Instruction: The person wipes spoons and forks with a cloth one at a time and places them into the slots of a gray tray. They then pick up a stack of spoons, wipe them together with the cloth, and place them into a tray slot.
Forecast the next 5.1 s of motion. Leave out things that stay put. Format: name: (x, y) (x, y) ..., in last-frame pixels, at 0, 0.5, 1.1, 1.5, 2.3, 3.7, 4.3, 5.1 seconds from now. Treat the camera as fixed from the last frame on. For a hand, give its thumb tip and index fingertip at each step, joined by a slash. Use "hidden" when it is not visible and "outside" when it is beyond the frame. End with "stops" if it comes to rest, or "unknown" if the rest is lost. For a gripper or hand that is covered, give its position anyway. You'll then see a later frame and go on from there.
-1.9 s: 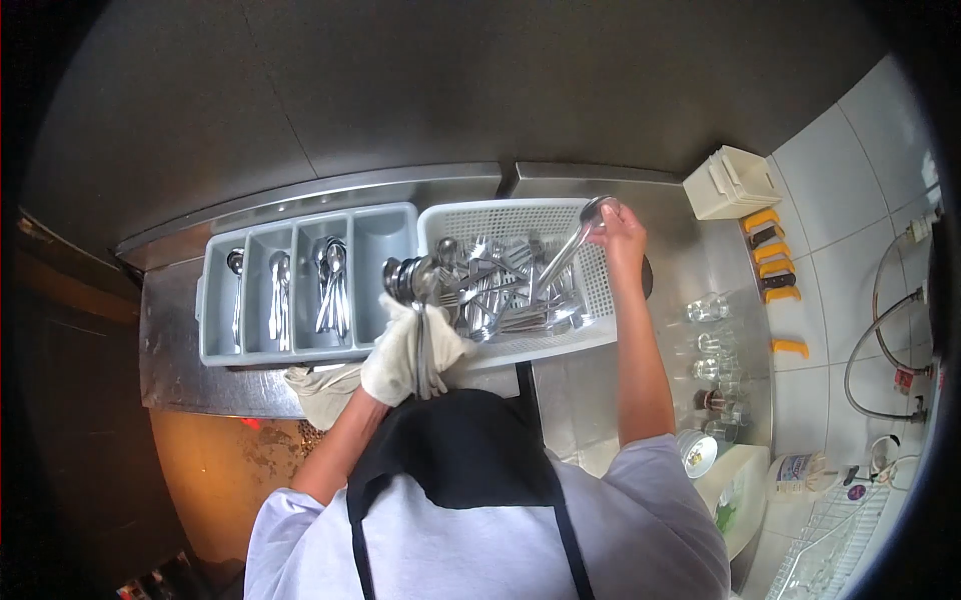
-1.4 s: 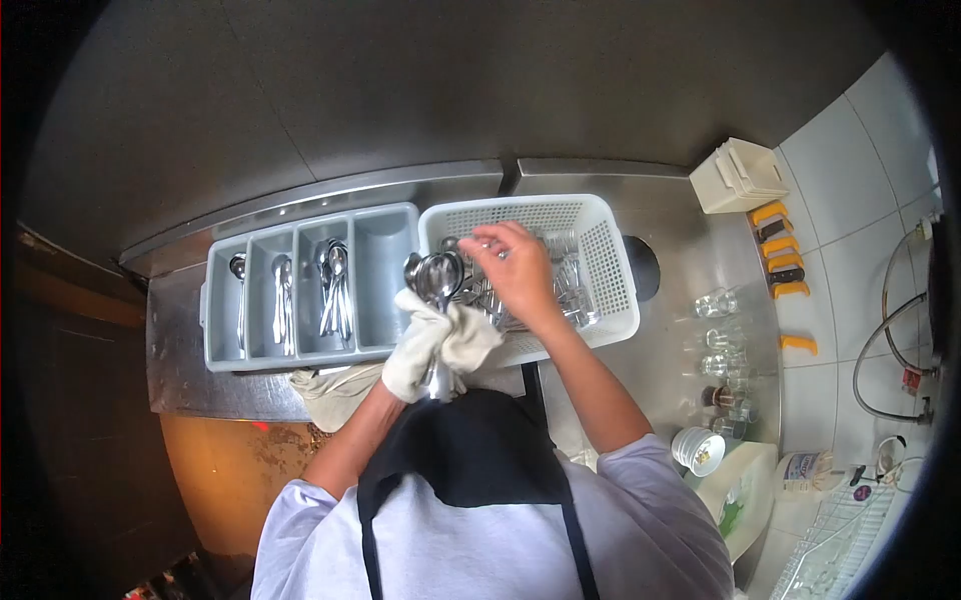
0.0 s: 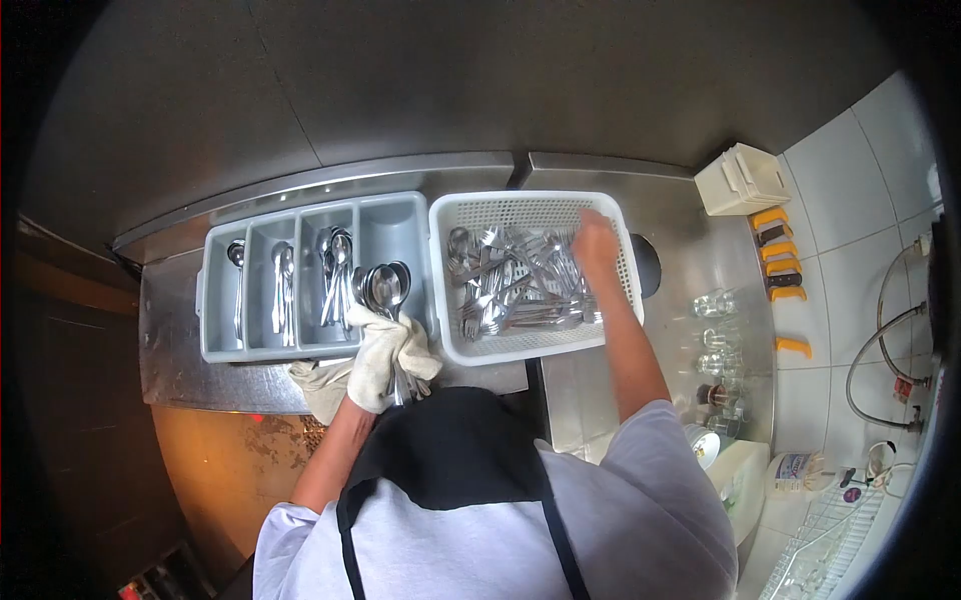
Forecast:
cream cloth: (378, 360) (372, 364) (418, 357) (362, 373) (281, 459) (295, 400) (274, 406) (278, 405)
bunch of steel spoons: (383, 294) (375, 299) (432, 288) (302, 273) (77, 485) (271, 347) (248, 358) (250, 351)
steel spoon: hidden (573, 256) (452, 316) hidden hidden hidden hidden hidden
left hand: (405, 329)/(408, 331) (395, 332)/(402, 335) (430, 318)/(452, 315) (333, 328)/(336, 307) (114, 476)/(119, 460) (299, 404)/(296, 409) (286, 400)/(292, 401) (282, 388)/(287, 390)
right hand: (578, 230)/(580, 214) (571, 213)/(576, 212) (474, 269)/(478, 252) (432, 423)/(412, 395) (447, 406)/(442, 394) (327, 336)/(311, 337) (261, 351)/(264, 346) (283, 361)/(272, 360)

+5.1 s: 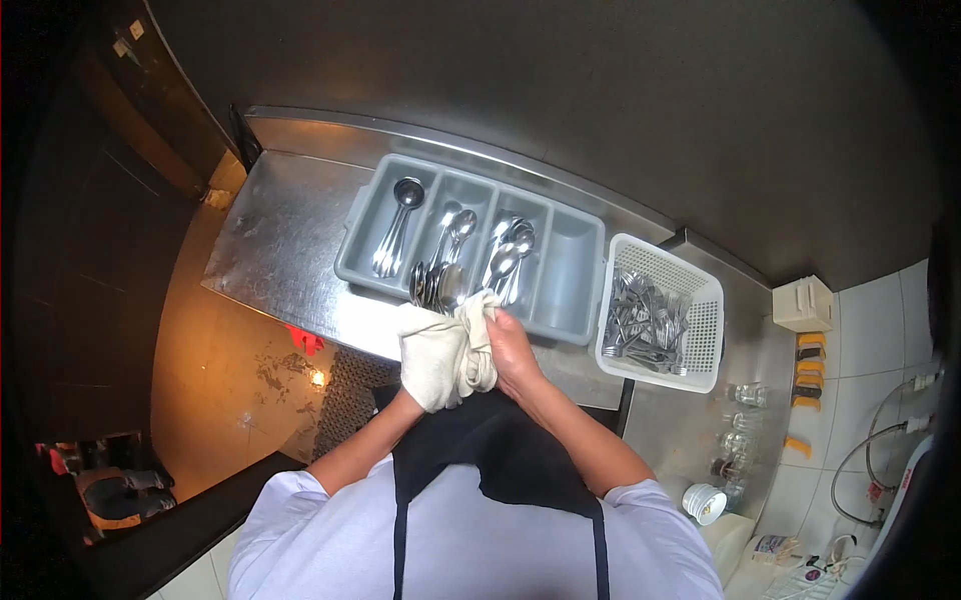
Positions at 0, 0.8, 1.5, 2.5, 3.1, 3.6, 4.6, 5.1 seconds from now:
cream cloth: (447, 352) (450, 342) (415, 351) (427, 346) (427, 351) (410, 344) (446, 321) (466, 331)
bunch of steel spoons: (437, 289) (435, 298) (404, 297) (432, 291) (431, 297) (388, 290) (422, 270) (301, 196)
left hand: (461, 337)/(462, 341) (455, 346)/(453, 349) (435, 347)/(440, 348) (443, 347)/(442, 356) (451, 341)/(444, 359) (410, 332)/(414, 345) (421, 335)/(414, 326) (326, 252)/(314, 236)
right hand: (478, 312)/(464, 308) (493, 286)/(478, 286) (428, 287)/(424, 293) (481, 271)/(476, 257) (492, 255)/(482, 248) (444, 277)/(429, 283) (507, 284)/(488, 288) (634, 285)/(595, 273)

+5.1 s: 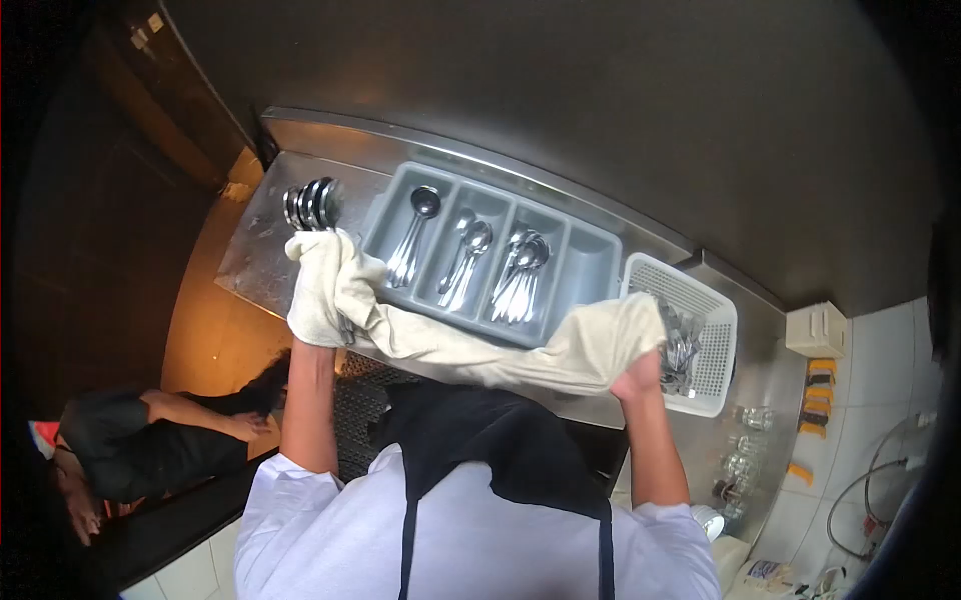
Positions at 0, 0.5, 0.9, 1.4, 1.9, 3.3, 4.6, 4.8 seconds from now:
cream cloth: (473, 352) (506, 331) (491, 331) (470, 353) (470, 355) (451, 356) (433, 354) (429, 356)
bunch of steel spoons: (312, 208) (503, 275) (482, 279) (478, 294) (473, 300) (450, 312) (418, 303) (430, 318)
left hand: (337, 266)/(325, 249) (473, 328)/(466, 329) (501, 335)/(496, 346) (492, 355)/(488, 358) (489, 336)/(495, 353) (467, 365)/(459, 381) (421, 356)/(421, 361) (423, 369)/(422, 372)
right hand: (646, 312)/(607, 297) (526, 294)/(520, 286) (534, 276)/(525, 270) (504, 305)/(490, 304) (498, 307)/(489, 301) (512, 288)/(502, 277) (461, 284)/(450, 287) (459, 288)/(447, 286)

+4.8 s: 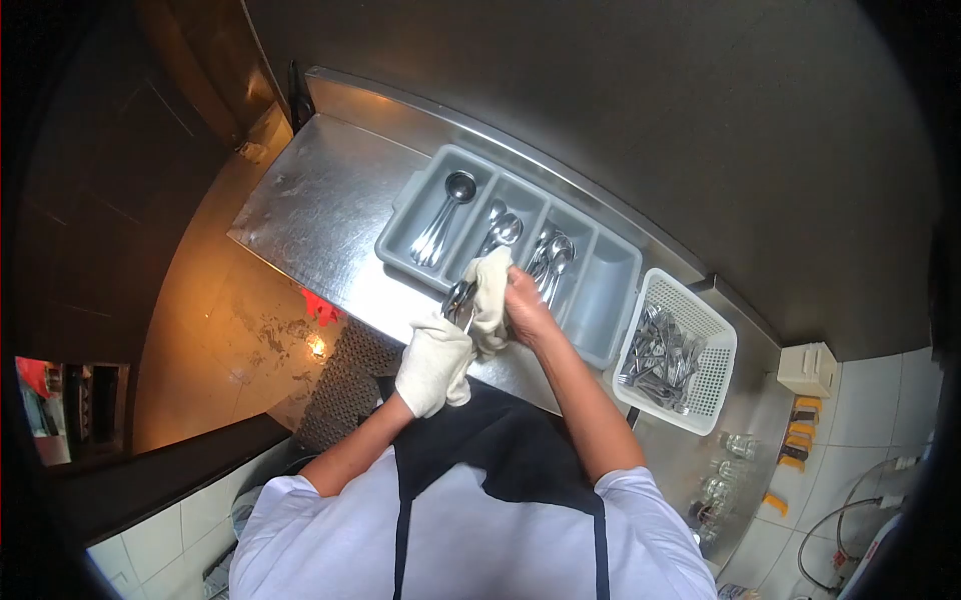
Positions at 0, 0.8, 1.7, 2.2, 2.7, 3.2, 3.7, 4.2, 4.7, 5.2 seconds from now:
cream cloth: (453, 337) (442, 339) (456, 342) (443, 348) (436, 338) (409, 338) (421, 319) (414, 323) (420, 327) (448, 321)
bunch of steel spoons: (458, 300) (440, 291) (458, 299) (448, 293) (434, 294) (393, 285) (405, 290) (390, 282) (412, 276) (440, 272)
steel spoon: hidden hidden hidden hidden hidden hidden hidden hidden (441, 316) (475, 314)
left hand: (444, 351)/(442, 353) (445, 316)/(452, 347) (456, 346)/(447, 349) (459, 337)/(460, 341) (433, 345)/(430, 348) (413, 331)/(400, 343) (421, 319)/(425, 346) (399, 295)/(417, 335) (436, 319)/(442, 333) (456, 310)/(454, 325)
right hand: (494, 274)/(482, 271) (472, 281)/(460, 277) (505, 285)/(500, 275) (483, 307)/(467, 300) (472, 288)/(461, 288) (436, 278)/(420, 285) (456, 253)/(439, 248) (428, 251)/(415, 258) (466, 265)/(455, 272) (518, 256)/(506, 254)

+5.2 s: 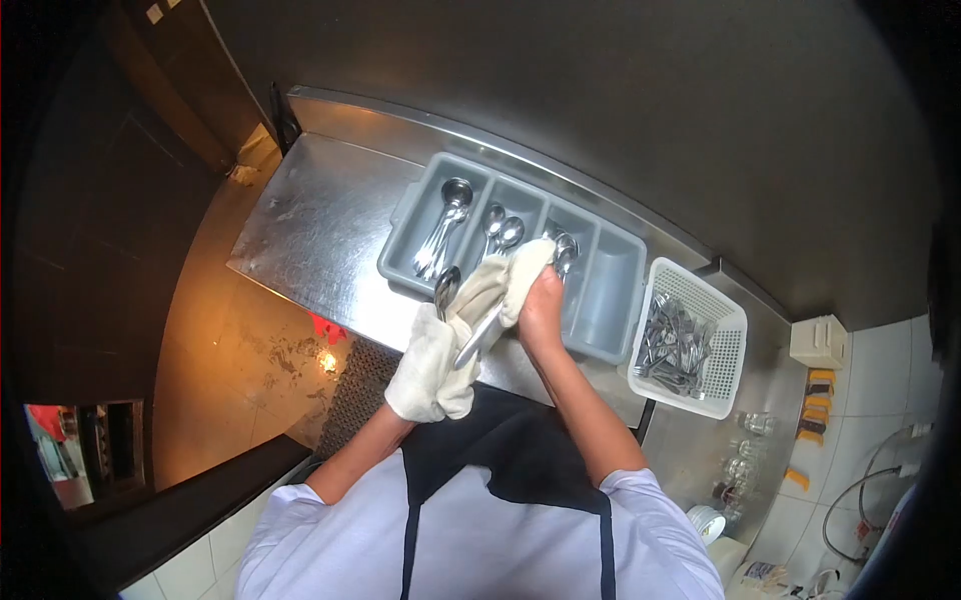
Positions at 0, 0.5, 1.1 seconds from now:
cream cloth: (459, 337) (481, 348) (473, 345)
bunch of steel spoons: (446, 289) (482, 290) (475, 290)
steel spoon: (485, 325) (537, 278) hidden
left hand: (467, 326)/(466, 342) (496, 332)/(490, 353) (487, 342)/(473, 332)
right hand: (523, 263)/(510, 262) (517, 307)/(501, 304) (507, 296)/(498, 294)

